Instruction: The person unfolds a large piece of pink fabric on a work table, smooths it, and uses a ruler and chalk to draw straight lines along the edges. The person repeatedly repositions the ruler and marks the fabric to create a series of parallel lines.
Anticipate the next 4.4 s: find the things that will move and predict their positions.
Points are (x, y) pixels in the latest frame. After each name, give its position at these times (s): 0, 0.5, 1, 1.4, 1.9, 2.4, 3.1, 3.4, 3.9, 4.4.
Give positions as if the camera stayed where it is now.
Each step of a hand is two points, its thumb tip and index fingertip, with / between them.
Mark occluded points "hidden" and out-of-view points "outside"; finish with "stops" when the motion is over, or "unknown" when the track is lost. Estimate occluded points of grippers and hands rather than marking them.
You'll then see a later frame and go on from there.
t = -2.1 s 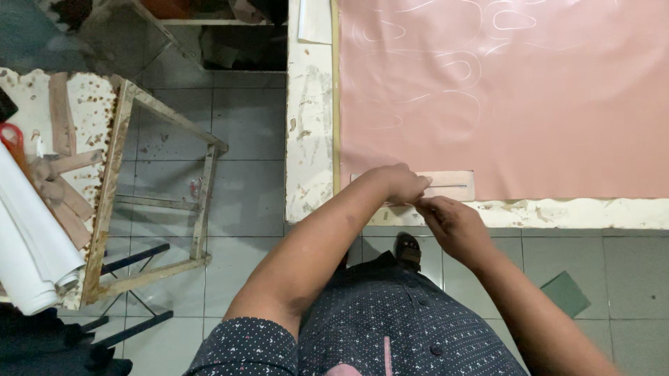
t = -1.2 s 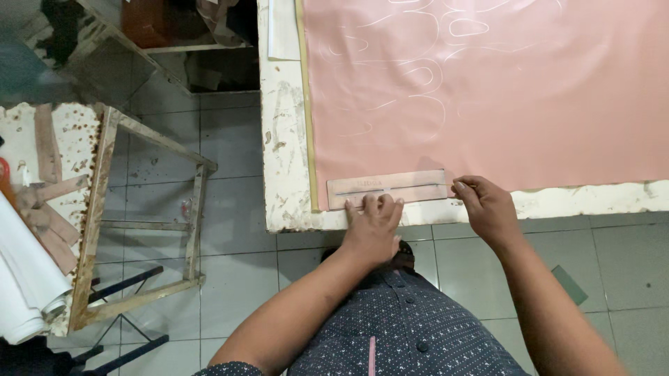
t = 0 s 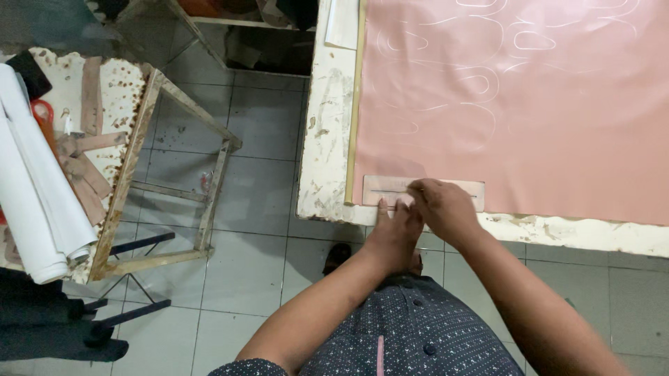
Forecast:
rectangular slotted cardboard ruler template: (418, 193) (421, 194) (422, 166) (423, 168) (418, 165) (420, 169) (423, 166) (423, 168) (421, 166) (421, 162)
thin marking pen: (408, 189) (492, 212) (485, 205) hidden hidden hidden hidden hidden hidden hidden
left hand: (415, 258)/(418, 209) (380, 205)/(367, 190) (364, 179)/(359, 163) (358, 190)/(360, 169) (353, 190)/(358, 168) (355, 191)/(360, 171) (359, 177)/(358, 154) stops
right hand: (412, 193)/(414, 189) (504, 201)/(496, 197) (492, 185)/(484, 180) (476, 194)/(482, 175) (487, 196)/(477, 175) (484, 203)/(480, 181) (480, 181)/(490, 158) (481, 183)/(485, 160) (478, 180)/(481, 156) (474, 181)/(482, 152)

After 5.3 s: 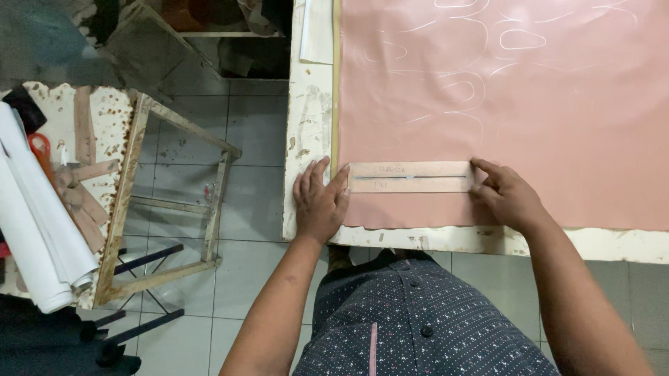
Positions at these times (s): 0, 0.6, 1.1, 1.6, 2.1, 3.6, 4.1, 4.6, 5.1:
thin marking pen: hidden hidden hidden (495, 179) (471, 181) (357, 181) (369, 177) (485, 184) (481, 201)
left hand: (346, 193)/(348, 169) (346, 192)/(347, 169) (405, 213)/(410, 191) (421, 231)/(422, 193) (422, 232)/(423, 196) (425, 226)/(420, 214) (419, 228)/(418, 210) (435, 221)/(446, 192) (431, 221)/(443, 193)
right hand: (475, 189)/(474, 160) (476, 191)/(474, 163) (476, 191)/(475, 164) (499, 165)/(494, 162) (475, 178)/(478, 176) (362, 186)/(363, 182) (379, 178)/(380, 174) (499, 189)/(498, 185) (488, 200)/(490, 198)

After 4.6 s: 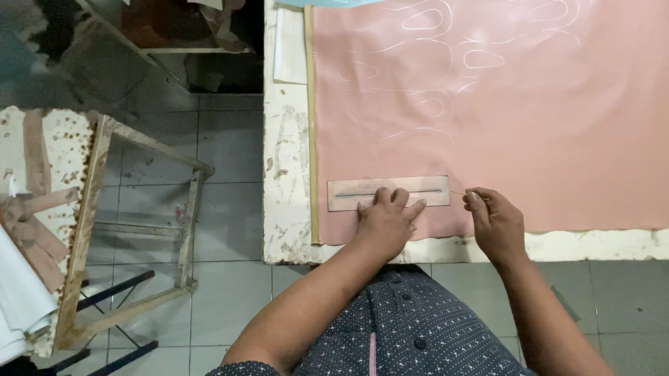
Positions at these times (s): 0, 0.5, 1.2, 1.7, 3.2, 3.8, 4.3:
rectangular slotted cardboard ruler template: (389, 192) (389, 192) (409, 239) (396, 218) (389, 208) (393, 206) (393, 206)
thin marking pen: (459, 192) (457, 209) (451, 233) hidden hidden hidden (459, 194)
left hand: (415, 231)/(423, 202) (411, 232)/(421, 203) (370, 238)/(356, 216) (341, 226)/(321, 214) (353, 233)/(334, 212) stops
right hand: (472, 196)/(471, 193) (463, 208)/(464, 206) (438, 238)/(434, 241) (443, 229)/(454, 212) (440, 231)/(451, 215) (441, 231)/(452, 215) (471, 196)/(467, 193)

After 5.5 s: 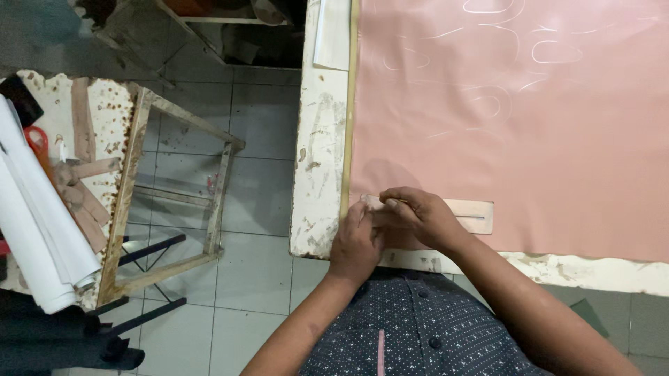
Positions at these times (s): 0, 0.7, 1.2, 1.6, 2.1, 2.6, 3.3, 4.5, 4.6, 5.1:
rectangular slotted cardboard ruler template: (434, 214) (423, 214) (446, 252) (459, 250) (604, 219) (546, 215) (542, 223) (538, 223) stops
thin marking pen: (384, 201) hidden hidden hidden outside hidden hidden hidden hidden hidden
large pink fabric sheet: (553, 120) (553, 120) (553, 120) (553, 120) (584, 120) stops
left hand: (380, 232)/(370, 208) (385, 231)/(370, 214) (398, 267)/(394, 269) (410, 252)/(404, 251) (354, 215)/(327, 206) (341, 220)/(323, 217) (524, 282)/(531, 245) (521, 283)/(529, 247) stops
right hand: (391, 203)/(385, 196) (464, 197)/(468, 190) (489, 266)/(503, 241) (501, 269)/(510, 252) outside (612, 217)/(610, 209) (602, 221)/(599, 214) (610, 227)/(614, 212) (607, 233)/(614, 213) (605, 237)/(609, 214)

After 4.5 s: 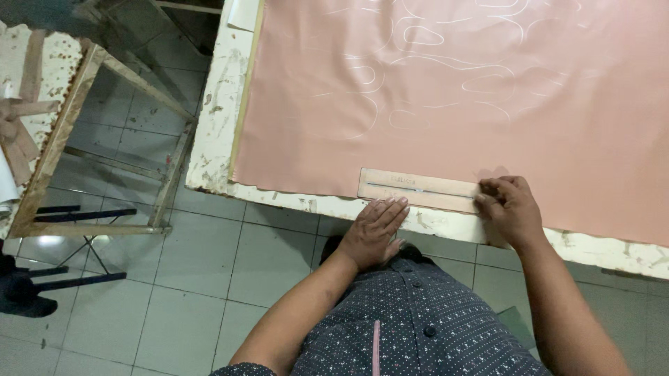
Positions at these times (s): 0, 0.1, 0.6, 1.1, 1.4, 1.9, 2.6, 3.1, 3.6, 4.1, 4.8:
thin marking pen: hidden hidden hidden hidden hidden hidden hidden (481, 187) (374, 180) (394, 177) hidden
right hand: (478, 196)/(484, 185) (476, 203)/(484, 186) (476, 206)/(482, 188) (477, 207)/(481, 188) (477, 206)/(482, 189) (477, 206)/(483, 189) (478, 206)/(482, 190) (486, 167)/(474, 170) (381, 175)/(380, 171) (403, 163)/(401, 168) (482, 197)/(484, 188)

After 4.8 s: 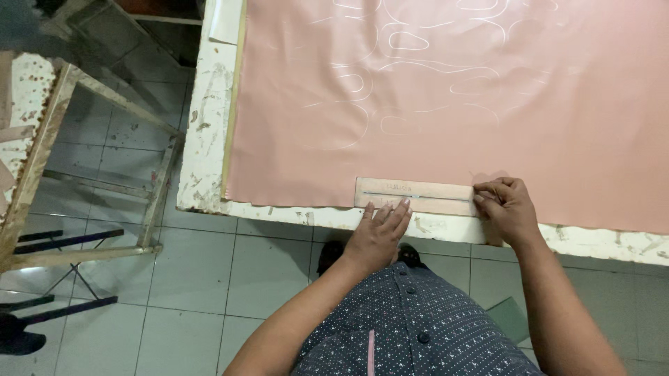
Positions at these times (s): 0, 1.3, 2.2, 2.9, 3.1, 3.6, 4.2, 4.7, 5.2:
thin marking pen: hidden (368, 174) (480, 186) (484, 218) (481, 216) (457, 199) (378, 193) (419, 196) (391, 214)
left hand: (396, 247)/(407, 209) (401, 231)/(408, 210) (400, 248)/(410, 206) (398, 250)/(410, 207) (397, 245)/(409, 206) (400, 244)/(408, 207) (400, 252)/(405, 213) (398, 239)/(408, 205) (411, 181)/(414, 200)
right hand: (476, 196)/(476, 187) (381, 171)/(376, 170) (485, 185)/(486, 182) (489, 212)/(491, 209) (491, 215)/(491, 211) (459, 201)/(461, 200) (387, 194)/(382, 189) (428, 197)/(430, 194) (407, 221)/(402, 214)

